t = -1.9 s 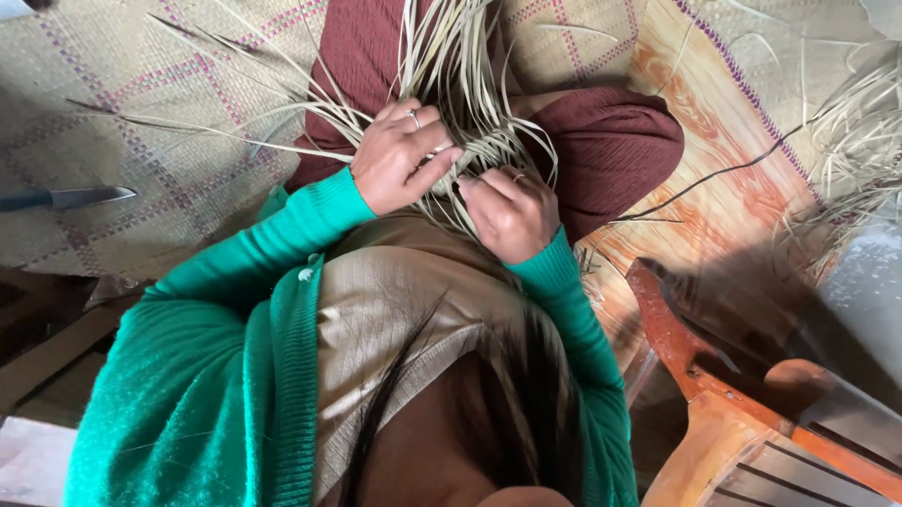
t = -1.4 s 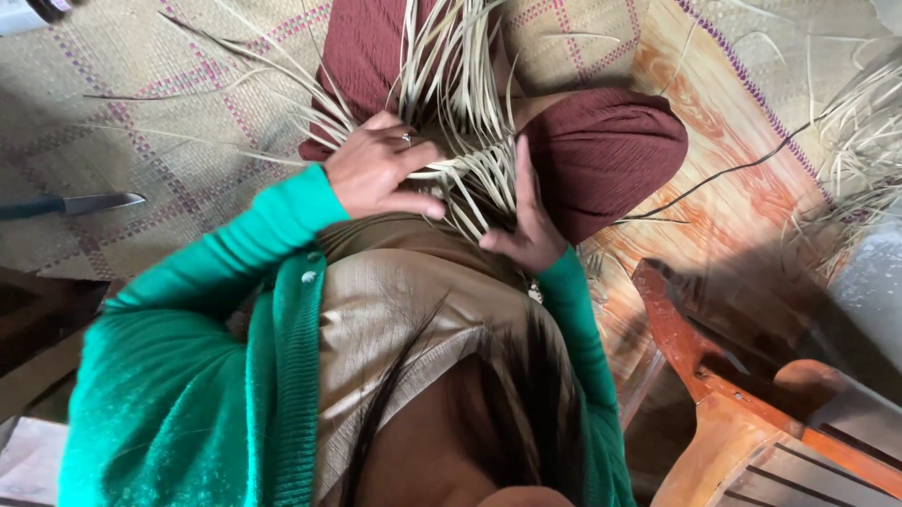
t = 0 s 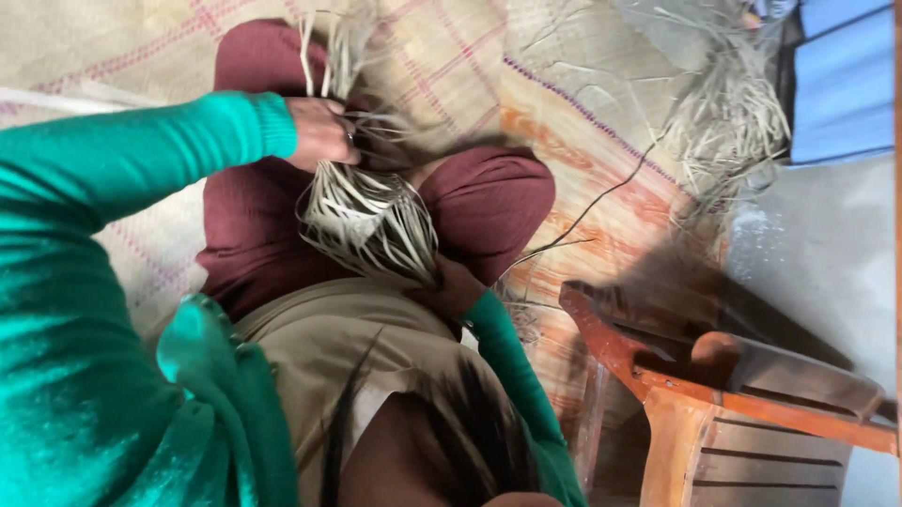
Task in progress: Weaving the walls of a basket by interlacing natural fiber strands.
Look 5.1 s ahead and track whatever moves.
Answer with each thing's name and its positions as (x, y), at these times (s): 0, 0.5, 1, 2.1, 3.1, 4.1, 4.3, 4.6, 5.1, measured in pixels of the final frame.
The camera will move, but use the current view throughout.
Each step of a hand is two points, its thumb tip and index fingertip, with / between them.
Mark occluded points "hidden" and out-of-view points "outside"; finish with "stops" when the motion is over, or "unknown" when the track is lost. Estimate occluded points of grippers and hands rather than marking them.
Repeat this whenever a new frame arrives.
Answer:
partly woven fiber basket with loose strands: (361, 197) (336, 125) (306, 93) (323, 120) (297, 156) (294, 138) (293, 135) (281, 150) (281, 151)
right hand: (412, 298)/(413, 252) (434, 252)/(436, 218) (387, 272)/(386, 226) (427, 288)/(423, 246) (345, 169)/(376, 146) (349, 159)/(341, 157) (360, 146)/(347, 141) (342, 165)/(332, 151) (335, 176)/(323, 157)

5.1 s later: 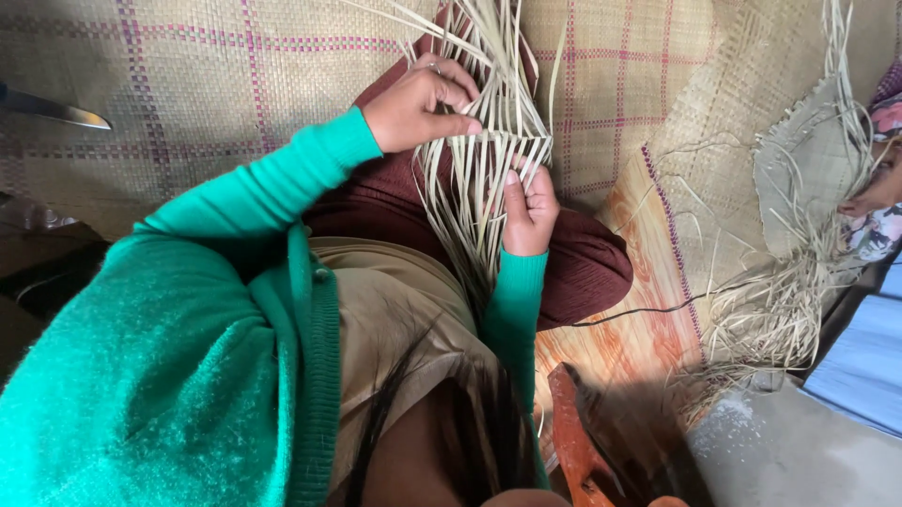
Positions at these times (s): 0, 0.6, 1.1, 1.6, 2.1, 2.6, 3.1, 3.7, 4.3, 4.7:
partly woven fiber basket with loose strands: (486, 130) (495, 124) (498, 123) (497, 126) (503, 126) (512, 122) (519, 123) (513, 132) stops
left hand: (474, 126)/(457, 127) (471, 128)/(474, 122) (466, 126)/(455, 134) (459, 131)/(464, 126) (481, 139)/(469, 128) (506, 137)/(464, 85) (514, 122)/(516, 113) (498, 139)/(507, 129) (499, 143)/(510, 132) (502, 148)/(508, 136)
right hand: (512, 177)/(512, 156) (535, 175)/(535, 158) (532, 182)/(568, 153) (530, 182)/(559, 154) (541, 178)/(581, 150) (525, 171)/(529, 157) (522, 175)/(534, 158) (560, 173)/(577, 159) (555, 162)/(549, 164) (522, 166)/(517, 163)

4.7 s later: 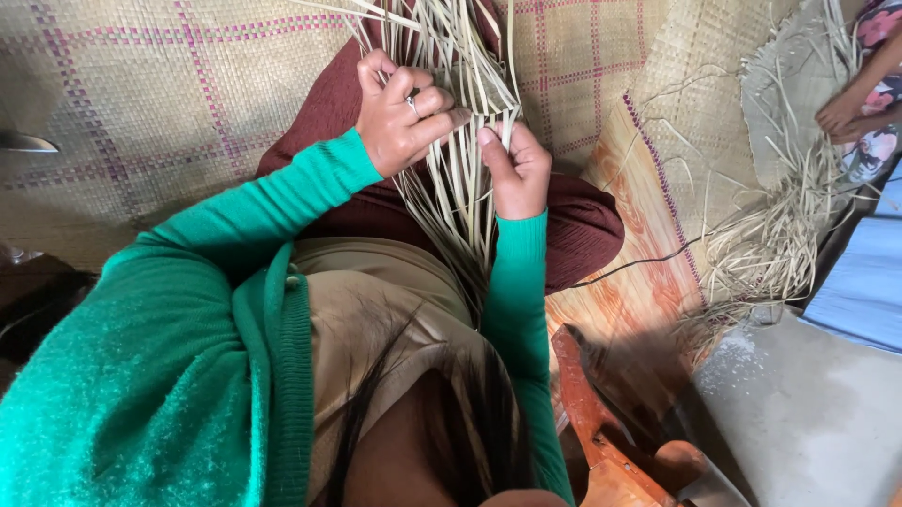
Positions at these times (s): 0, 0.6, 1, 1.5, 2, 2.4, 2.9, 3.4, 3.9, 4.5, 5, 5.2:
partly woven fiber basket with loose strands: (468, 107) (454, 108) (456, 111) (455, 111) (449, 110) (452, 111) (450, 110) (457, 108) stops
left hand: (462, 120)/(466, 106) (412, 146)/(423, 137) (433, 127)/(432, 130) (436, 121)/(436, 133) (435, 129)/(434, 139) (436, 128)/(437, 135) (446, 138)/(444, 138) (439, 137)/(422, 109) (430, 122)/(460, 104) (456, 127)/(466, 114) (445, 127)/(455, 121) (444, 114)/(454, 111)
right hand: (487, 137)/(482, 134) (489, 133)/(484, 138) (481, 137)/(478, 141) (477, 138)/(475, 144) (473, 143)/(470, 144) (508, 127)/(492, 135) (471, 135)/(465, 134) (469, 143)/(480, 123) (475, 142)/(517, 102) (477, 137)/(482, 96) (456, 137)/(475, 126) (454, 133)/(473, 123)

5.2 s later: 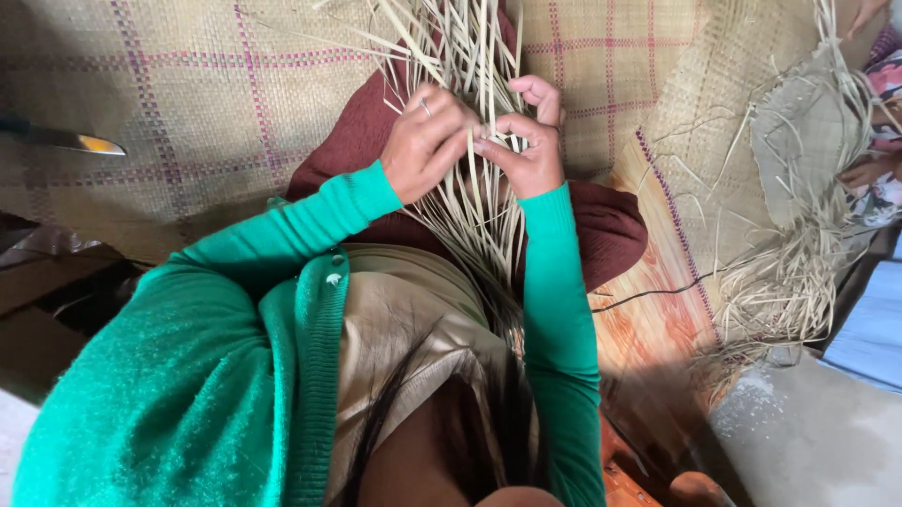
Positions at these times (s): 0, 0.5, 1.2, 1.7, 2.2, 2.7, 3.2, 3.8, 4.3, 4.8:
partly woven fiber basket with loose strands: (476, 124) (458, 131) (466, 139) (468, 136) (465, 139) (469, 138) (459, 131) (443, 127) (460, 130) (462, 128)
left hand: (465, 132)/(475, 129) (285, 6)/(291, 56) (468, 125)/(473, 113) (457, 130)/(441, 135) (457, 144)/(456, 136) (464, 147)/(464, 143) (444, 143)/(449, 147) (447, 147)/(445, 146) (422, 113)/(431, 107) (435, 128)/(440, 126)
right hand: (473, 150)/(492, 142) (482, 148)/(493, 139) (485, 150)/(486, 135) (478, 146)/(482, 127) (478, 137)/(478, 142) (476, 131)/(485, 133) (578, 23)/(599, 31) (455, 155)/(463, 150) (480, 148)/(488, 143) (481, 141)/(490, 137)

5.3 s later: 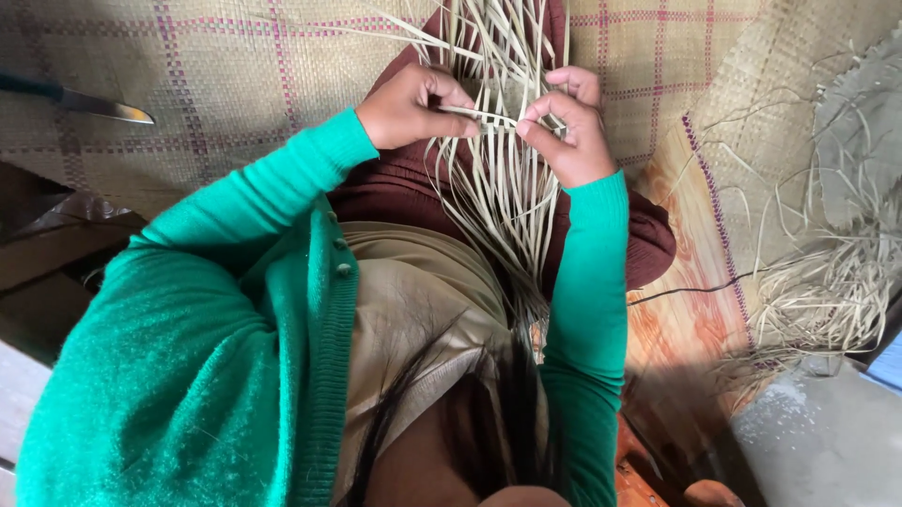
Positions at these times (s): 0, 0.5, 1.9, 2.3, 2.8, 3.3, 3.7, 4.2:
partly woven fiber basket with loose strands: (495, 118) (501, 121) (501, 132) (502, 135) (506, 143) (506, 136) stops
left hand: (468, 128)/(470, 124) (471, 121)/(469, 118) (470, 129)/(481, 131) (480, 146)/(486, 145) (488, 151)/(494, 148) (480, 139)/(489, 144) (476, 140)/(477, 145) (480, 155)/(488, 149)
right hand: (519, 130)/(531, 128) (524, 134)/(541, 119) (483, 158)/(481, 145) (500, 151)/(500, 134) (522, 135)/(521, 124) (492, 158)/(493, 149) (487, 171)/(482, 158) (522, 143)/(513, 126)

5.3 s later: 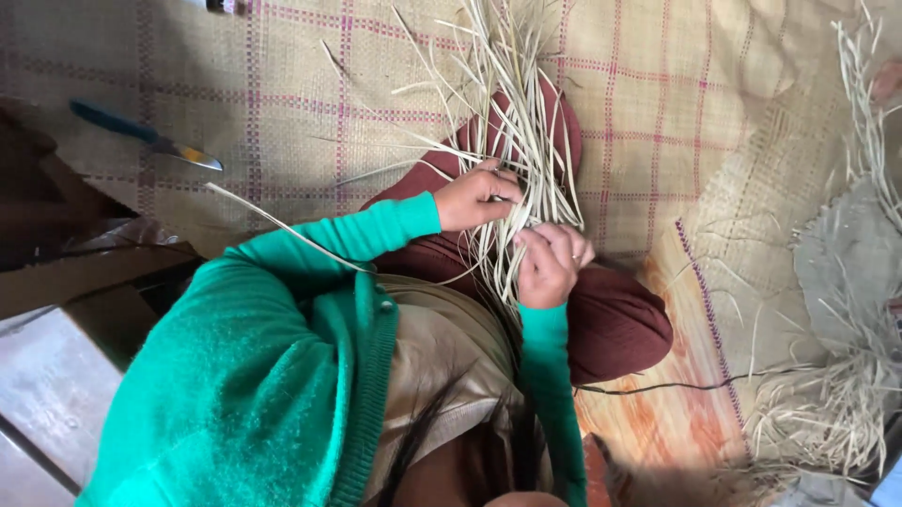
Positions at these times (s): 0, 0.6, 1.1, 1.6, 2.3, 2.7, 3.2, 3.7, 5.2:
partly woven fiber basket with loose strands: (519, 204) (520, 205) (532, 215) (533, 218) (538, 222) (538, 221) (536, 215) (547, 199) (560, 216)
left hand: (511, 212)/(517, 214) (508, 223)/(503, 219) (523, 223)/(526, 225) (513, 221)/(536, 217) (528, 234)/(535, 232) (535, 233)/(536, 228) (531, 221)/(538, 217) (553, 196)/(552, 194) (558, 209)/(551, 209)
right hand: (518, 234)/(514, 232) (531, 211)/(521, 212) (546, 219)/(555, 215) (538, 231)/(545, 227) (556, 218)/(552, 215) (552, 224)/(555, 221) (537, 234)/(537, 230) (544, 214)/(564, 203) (829, 331)/(885, 320)

